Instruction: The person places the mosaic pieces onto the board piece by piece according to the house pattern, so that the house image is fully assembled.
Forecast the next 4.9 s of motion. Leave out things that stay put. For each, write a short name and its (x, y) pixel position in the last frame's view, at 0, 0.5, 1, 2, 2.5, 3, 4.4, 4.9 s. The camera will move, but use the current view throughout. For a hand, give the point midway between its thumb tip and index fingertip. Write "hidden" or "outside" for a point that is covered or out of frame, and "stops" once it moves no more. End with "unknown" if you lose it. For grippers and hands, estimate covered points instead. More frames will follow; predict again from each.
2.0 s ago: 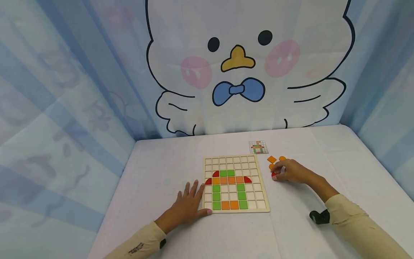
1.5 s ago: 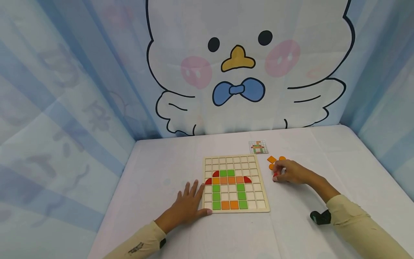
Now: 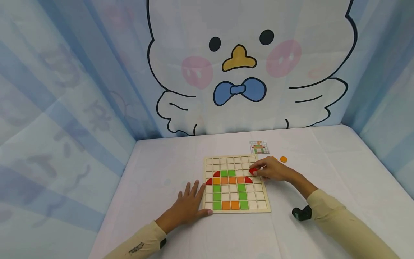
red quarter-circle tile: (253, 171) (241, 170) (239, 172) stops
orange square tile: (273, 159) (273, 159) (273, 159) (273, 159) (273, 159) (273, 159) (271, 159) (263, 161)
right hand: (252, 171) (240, 171) (241, 172) (251, 165) (271, 160) (273, 158) (270, 157) (263, 160)

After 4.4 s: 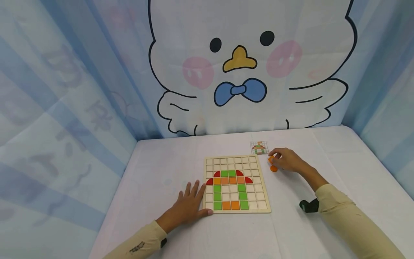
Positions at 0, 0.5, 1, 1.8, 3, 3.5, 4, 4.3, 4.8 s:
orange square tile: (272, 160) (264, 161) (254, 162) (237, 165) (231, 167) stops
right hand: (270, 157) (263, 160) (254, 162) (238, 165) (233, 166) (242, 163) (268, 164) (272, 167) (273, 169)

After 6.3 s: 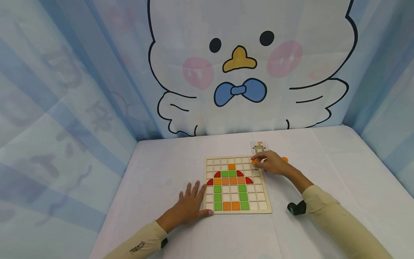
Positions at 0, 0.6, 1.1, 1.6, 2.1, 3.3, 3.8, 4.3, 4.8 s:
orange round tile: (255, 162) (244, 161) (236, 160) (231, 161) stops
right hand: (253, 162) (243, 161) (235, 160) (231, 159) (231, 159) (276, 155) (284, 159) (281, 159) (278, 158)

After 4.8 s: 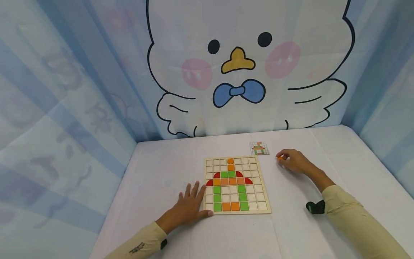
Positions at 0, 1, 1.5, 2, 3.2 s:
orange round tile: (279, 158) (259, 160) (247, 162) (239, 161) hidden
right hand: (277, 159) (259, 159) (246, 162) (238, 160) unknown

